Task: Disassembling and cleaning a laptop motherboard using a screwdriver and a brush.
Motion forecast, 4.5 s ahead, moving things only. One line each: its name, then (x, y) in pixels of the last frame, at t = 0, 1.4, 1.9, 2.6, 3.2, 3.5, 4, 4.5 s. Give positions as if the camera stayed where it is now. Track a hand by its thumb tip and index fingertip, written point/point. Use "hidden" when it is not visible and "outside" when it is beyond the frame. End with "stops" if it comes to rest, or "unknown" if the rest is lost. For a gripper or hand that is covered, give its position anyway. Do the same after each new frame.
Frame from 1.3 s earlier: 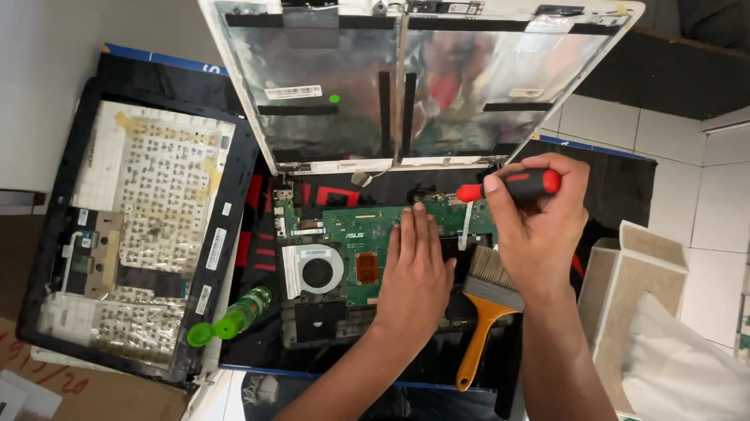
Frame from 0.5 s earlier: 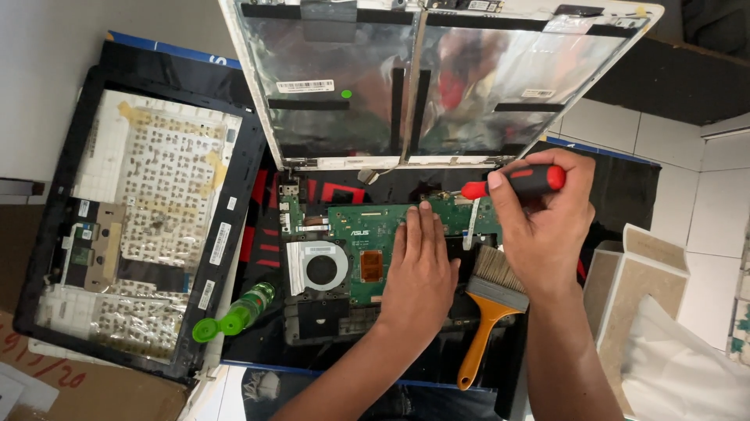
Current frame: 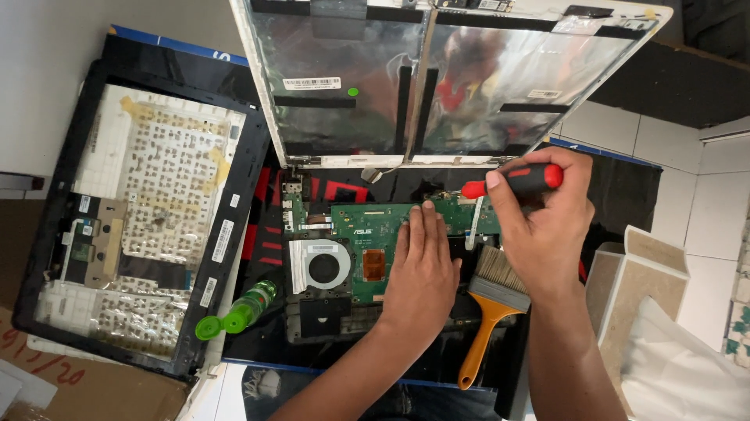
red and black screwdriver: (506, 182) (608, 250) (604, 295) (587, 330) (584, 336) (573, 333) (571, 349) (575, 355)
left hand: (461, 259)/(439, 213) (447, 271)/(453, 242) (456, 288)/(468, 278) (480, 331)/(490, 326) (482, 344)/(500, 339) (480, 366)/(495, 342) (460, 347)/(471, 337) (490, 380)/(502, 375)
right hand: (496, 170)/(532, 160) (632, 246)/(671, 233) (642, 296)/(669, 281) (622, 331)/(648, 315) (623, 339)/(640, 314) (615, 338)/(627, 314) (604, 376)/(634, 346) (610, 377)/(631, 343)

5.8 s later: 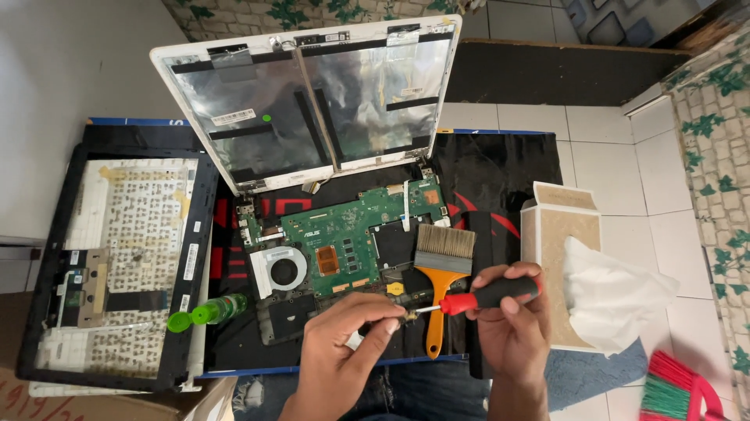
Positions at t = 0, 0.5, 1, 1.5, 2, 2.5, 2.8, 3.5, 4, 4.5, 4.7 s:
red and black screwdriver: (478, 299) (473, 314) (482, 336) (493, 348) (488, 349) (492, 355) (489, 358) (474, 358) (491, 353) (485, 361) (484, 357)
left hand: (393, 328)/(401, 316) (370, 338)/(373, 322) (380, 370)/(379, 353) (392, 379)/(392, 368) (396, 388)/(394, 378) (394, 381)/(391, 373) (394, 372)/(390, 366) (380, 371)/(384, 368) (332, 354)/(331, 348) (342, 348)/(344, 338) (346, 349)/(347, 340)
right hand: (508, 302)/(513, 272) (517, 300)/(508, 294) (522, 342)/(519, 311) (533, 357)/(536, 324) (523, 368)/(533, 327) (527, 383)/(547, 342) (520, 388)/(544, 348) (505, 385)/(527, 347) (529, 380)/(543, 340) (527, 388)/(540, 347) (521, 382)/(541, 344)

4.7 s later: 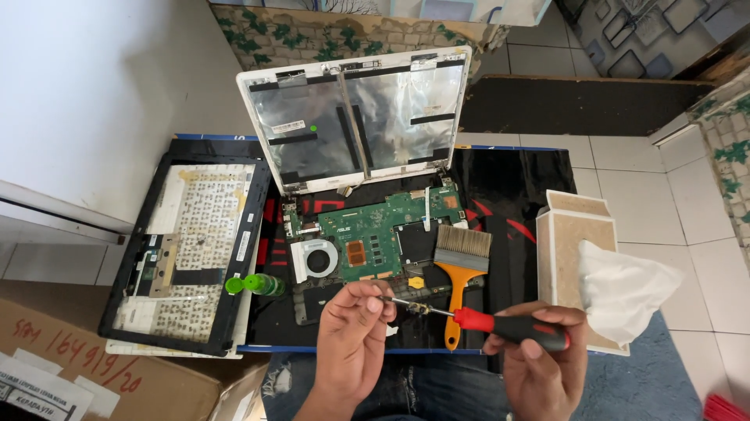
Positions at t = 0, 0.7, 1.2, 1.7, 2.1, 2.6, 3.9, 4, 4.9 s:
red and black screwdriver: (496, 324) (501, 328) (502, 328) (501, 330) (501, 330) (498, 332) (517, 274) (518, 269) (450, 179)
left hand: (375, 304)/(377, 296) (379, 304)/(383, 296) (382, 303)/(384, 297) (383, 302)/(386, 297) (385, 306)/(391, 300) (384, 304)/(389, 297) (403, 251)/(399, 219) (407, 249)/(399, 219) (422, 255)/(398, 221)
right hand: (528, 344)/(547, 313) (535, 346)/(552, 319) (536, 346)/(554, 319) (532, 348)/(552, 322) (531, 344)/(552, 321) (527, 355)/(550, 327) (542, 277)/(558, 267) (541, 272)/(559, 261) (446, 186)/(472, 161)

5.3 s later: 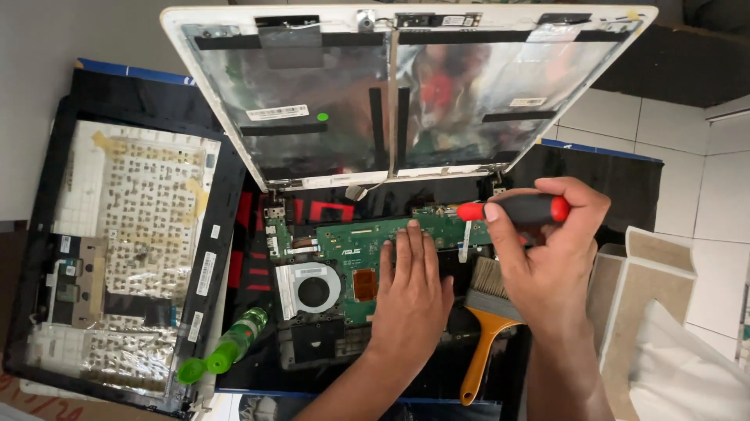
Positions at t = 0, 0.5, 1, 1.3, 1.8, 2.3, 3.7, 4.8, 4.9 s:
red and black screwdriver: (507, 210) (518, 202) (506, 196) (503, 198) (593, 252) (596, 271) (624, 340) (621, 400) (619, 403)
left hand: (448, 283)/(423, 234) (450, 281)/(425, 233) (442, 278)/(426, 234) (441, 277)/(426, 233) (422, 272)/(405, 216) (418, 266)/(403, 200) (456, 327)/(472, 298) (472, 399)/(481, 367) (482, 403)/(484, 380)
right hand: (493, 213)/(551, 186) (506, 207)/(567, 177) (490, 203)/(549, 167) (486, 206)/(543, 165) (616, 253)/(677, 234) (623, 271)/(676, 258) (669, 360)/(707, 332) (673, 420)/(698, 397) outside/(693, 399)

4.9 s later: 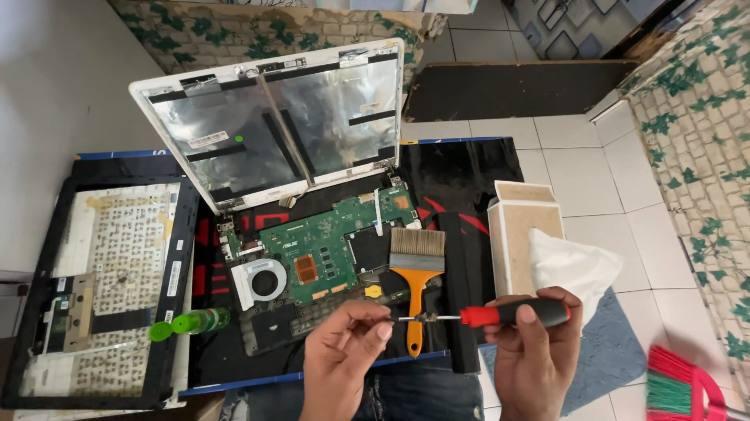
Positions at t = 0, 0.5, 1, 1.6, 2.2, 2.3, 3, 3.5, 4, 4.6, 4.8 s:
red and black screwdriver: (499, 315) (491, 321) (484, 322) (473, 323) (468, 322) (477, 329) (478, 369) (477, 369) (466, 358) (469, 341) (474, 333)
left hand: (387, 333)/(386, 316) (407, 331)/(410, 324) (395, 330)/(406, 319) (401, 345)/(399, 338) (375, 362)/(374, 364) (356, 361)/(353, 360) (356, 364)/(358, 356) (360, 367)/(360, 362) (357, 365)/(355, 357) (356, 348)/(349, 315) (360, 314)/(337, 279)
right hand: (530, 311)/(545, 294) (517, 318)/(536, 300) (509, 316)/(530, 299) (497, 319)/(519, 301) (492, 318)/(510, 300) (502, 326)/(521, 308) (505, 371)/(535, 348) (504, 366)/(531, 349) (487, 358)/(507, 339) (491, 342)/(499, 326) (495, 334)/(505, 323)

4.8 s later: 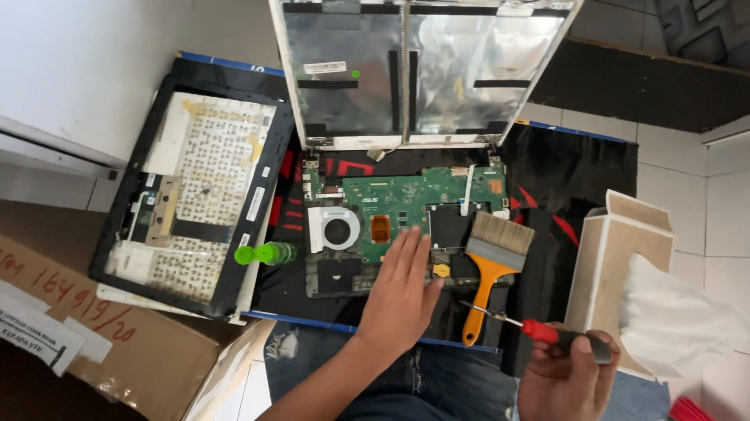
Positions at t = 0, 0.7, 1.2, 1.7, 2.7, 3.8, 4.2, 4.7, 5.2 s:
red and black screwdriver: (555, 336) (549, 313) (470, 200) (399, 156) (352, 159) (464, 175) (517, 231) (521, 268) (512, 281)
left hand: (442, 281)/(429, 240) (401, 236)/(362, 203) (405, 233)/(359, 195) (405, 232)/(358, 195) (403, 232)/(358, 195) (368, 232)/(356, 199) (384, 247)/(400, 234) (418, 294)/(417, 284) (430, 300)/(431, 294)
right hand: (583, 345)/(595, 336) (576, 320)/(598, 312) (480, 191)/(515, 177) (393, 151)/(421, 133) (351, 162)/(356, 137) (503, 162)/(511, 132) (585, 225)/(575, 198) (590, 265)/(578, 239) (575, 275)/(556, 255)

